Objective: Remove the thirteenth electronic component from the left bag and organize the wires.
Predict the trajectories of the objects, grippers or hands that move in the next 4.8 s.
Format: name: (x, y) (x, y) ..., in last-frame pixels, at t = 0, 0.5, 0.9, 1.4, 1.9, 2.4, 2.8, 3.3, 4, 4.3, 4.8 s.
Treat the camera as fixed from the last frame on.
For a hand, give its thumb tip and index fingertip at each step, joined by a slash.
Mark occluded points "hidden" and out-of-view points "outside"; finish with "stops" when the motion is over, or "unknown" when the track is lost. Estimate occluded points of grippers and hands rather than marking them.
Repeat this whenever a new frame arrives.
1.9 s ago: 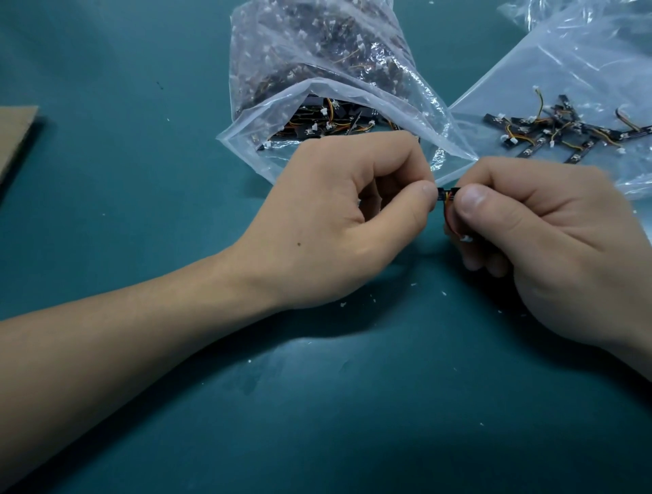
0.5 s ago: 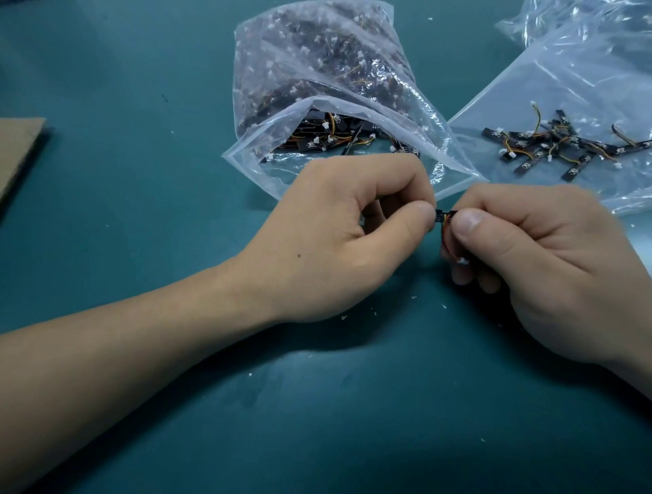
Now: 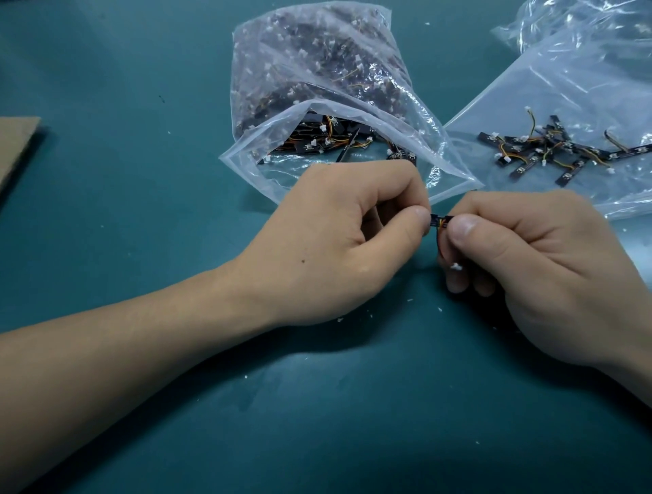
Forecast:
black circuit strip with wires: (440, 221) (438, 222) (437, 223) (437, 222) (437, 220) (438, 222) (435, 222) (432, 221) (433, 224) (569, 84) (525, 127)
left hand: (412, 213)/(410, 233) (409, 214)/(407, 233) (411, 213)/(406, 235) (411, 211)/(406, 234) (411, 212)/(408, 234) (415, 211)/(410, 234) (414, 210)/(405, 236) (411, 209)/(404, 235) (412, 204)/(413, 231) (393, 214)/(402, 189) (411, 252)/(406, 195)
right hand: (455, 214)/(451, 267) (450, 215)/(446, 264) (449, 219)/(444, 267) (448, 215)/(442, 265) (448, 214)/(439, 264) (451, 216)/(438, 269) (447, 217)/(440, 271) (449, 220)/(446, 274) (452, 231)/(458, 290) (511, 151)/(466, 151) (418, 254)/(402, 259)

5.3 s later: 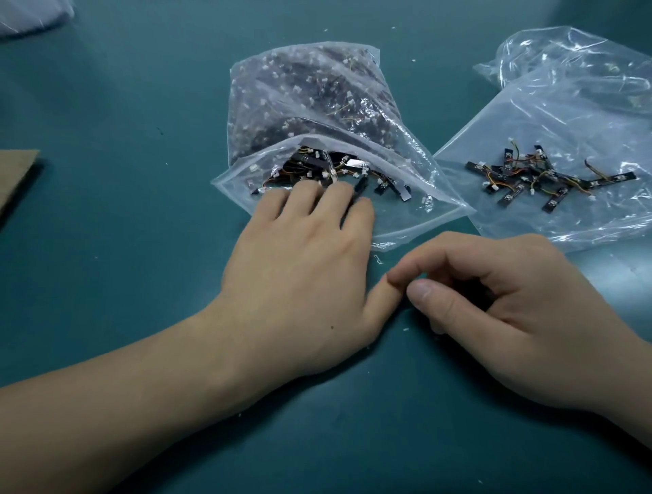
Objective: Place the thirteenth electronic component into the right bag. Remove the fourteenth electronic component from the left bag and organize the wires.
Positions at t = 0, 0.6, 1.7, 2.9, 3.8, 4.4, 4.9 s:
black circuit strip with wires: hidden hidden (418, 255) (430, 243) (432, 244) (430, 244) (427, 248)
left hand: (398, 264)/(351, 226) (394, 247)/(390, 239) (420, 228)/(405, 224) (404, 245)/(407, 268) (407, 241)/(414, 259) (407, 240)/(408, 261) (405, 242)/(396, 268)
right hand: (415, 284)/(392, 284) (444, 242)/(431, 244) (450, 246)/(452, 275) (449, 238)/(429, 272) (446, 240)/(436, 282) (442, 238)/(430, 278) (436, 242)/(427, 283)

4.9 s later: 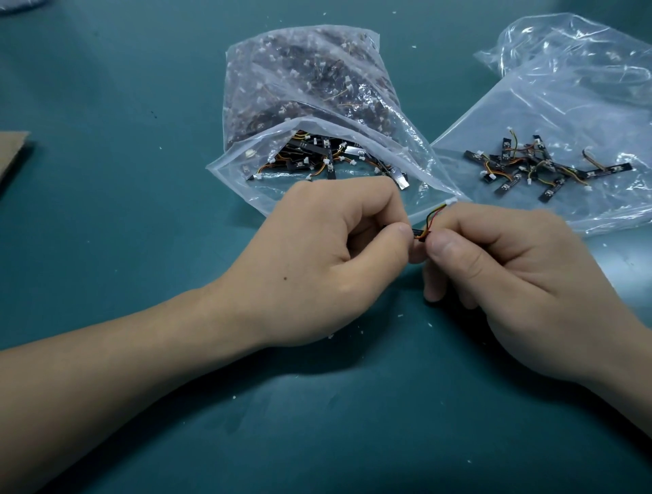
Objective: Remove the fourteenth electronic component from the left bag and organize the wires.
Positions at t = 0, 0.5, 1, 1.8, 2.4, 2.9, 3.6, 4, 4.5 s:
black circuit strip with wires: (422, 234) (422, 238) (422, 242) (416, 236) (415, 242) (414, 247) (417, 253) (416, 252) (473, 192)
left hand: (400, 228)/(391, 254) (403, 230)/(391, 253) (402, 241)/(391, 261) (401, 237)/(386, 253) (393, 249)/(379, 257) (394, 250)/(377, 258) (403, 258)/(384, 266) (391, 255)/(378, 261) (388, 236)/(423, 219)
right hand: (432, 228)/(422, 269) (436, 230)/(428, 274) (437, 236)/(433, 279) (429, 240)/(420, 268) (425, 246)/(420, 274) (425, 256)/(425, 287) (430, 262)/(438, 295) (427, 261)/(433, 295) (470, 206)/(435, 245)

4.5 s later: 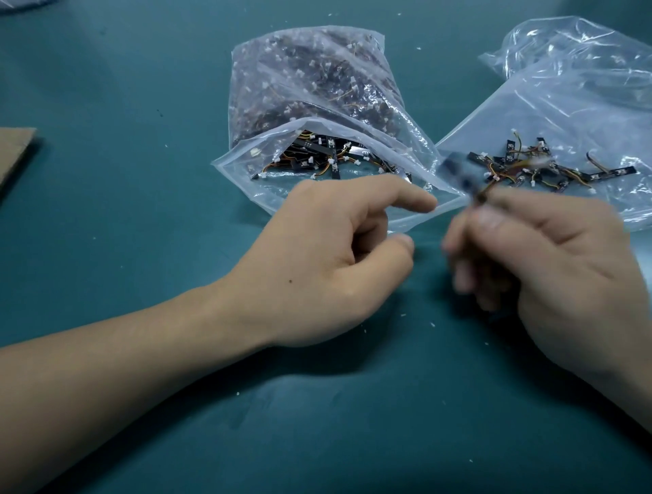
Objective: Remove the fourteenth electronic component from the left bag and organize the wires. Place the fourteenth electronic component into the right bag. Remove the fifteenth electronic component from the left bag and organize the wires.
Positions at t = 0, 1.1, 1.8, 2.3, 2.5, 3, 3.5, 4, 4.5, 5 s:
black circuit strip with wires: (479, 190) (539, 146) stops
black circuit strip with wires: hidden hidden (421, 248) (426, 245) (420, 249) (453, 205) (437, 222) (435, 227) (433, 227) (420, 241)
left hand: (392, 234)/(427, 218) (381, 239)/(384, 215) (402, 246)/(436, 198) (418, 221)/(422, 198) (426, 226)/(421, 179) (418, 188)/(405, 237) (401, 229)/(401, 270) (408, 233)/(381, 274) (402, 236)/(370, 272) (394, 240)/(356, 264)
right hand: (475, 205)/(439, 244) (409, 268)/(411, 275) (432, 234)/(425, 257) (449, 212)/(447, 247) (450, 221)/(440, 257) (475, 193)/(454, 225) (446, 219)/(430, 245) (394, 271)/(406, 291) (399, 267)/(439, 287) (448, 225)/(429, 259)

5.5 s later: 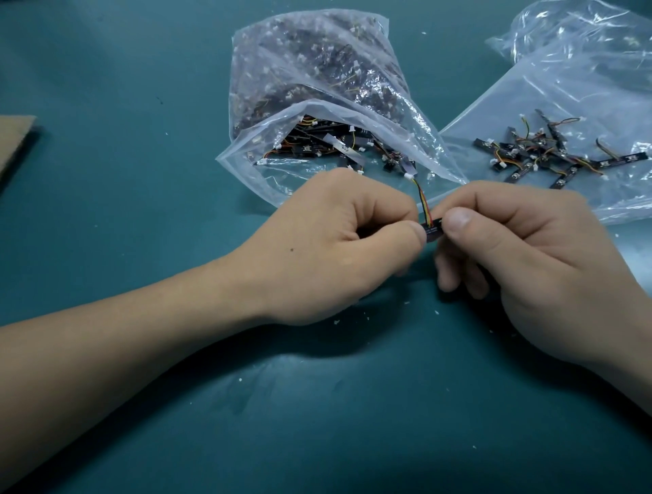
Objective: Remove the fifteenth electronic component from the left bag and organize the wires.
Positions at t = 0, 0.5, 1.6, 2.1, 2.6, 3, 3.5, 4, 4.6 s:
black circuit strip with wires: (431, 230) (432, 225) (435, 225) (436, 217) (436, 219) (438, 214) (438, 219) (437, 222) (435, 229)
left hand: (411, 230)/(383, 268) (400, 226)/(372, 259) (412, 220)/(383, 259) (411, 216)/(398, 264) (416, 221)/(411, 263) (416, 212)/(409, 258) (419, 213)/(412, 250) (416, 217)/(411, 253) (411, 222)/(404, 256)
right hand: (455, 207)/(424, 234) (454, 208)/(441, 247) (454, 212)/(430, 244) (454, 204)/(427, 237) (453, 206)/(436, 240) (448, 194)/(432, 233) (457, 202)/(435, 241) (455, 207)/(434, 243) (446, 217)/(438, 262)

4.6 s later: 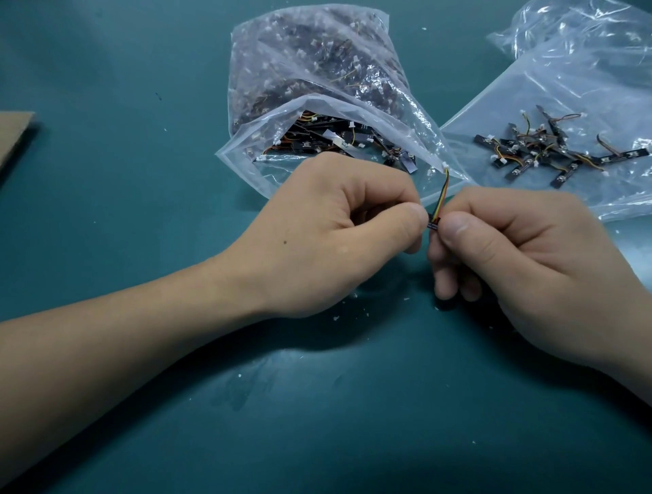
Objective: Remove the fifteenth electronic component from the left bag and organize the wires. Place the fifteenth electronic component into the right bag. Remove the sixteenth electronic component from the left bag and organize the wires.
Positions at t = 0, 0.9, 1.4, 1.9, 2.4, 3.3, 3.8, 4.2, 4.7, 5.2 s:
black circuit strip with wires: (433, 224) (431, 221) (418, 234) (427, 229) (429, 227) (570, 99) (543, 151) stops
black circuit strip with wires: hidden hidden hidden hidden hidden hidden hidden (399, 166) (446, 174) (431, 202)
left hand: (409, 217)/(403, 251) (407, 212)/(401, 250) (389, 220)/(368, 251) (398, 219)/(390, 253) (399, 213)/(387, 248) (390, 210)/(387, 176) (383, 220)/(369, 164) (382, 154)/(397, 136) (406, 193)/(409, 183) (394, 160)/(404, 198)
right hand: (445, 212)/(437, 258) (445, 207)/(435, 255) (440, 218)/(439, 264) (441, 224)/(453, 281) (445, 231)/(451, 288) (545, 118)/(484, 120) (432, 234)/(406, 250) (440, 209)/(427, 169) (466, 179)/(453, 212) (449, 198)/(442, 227)

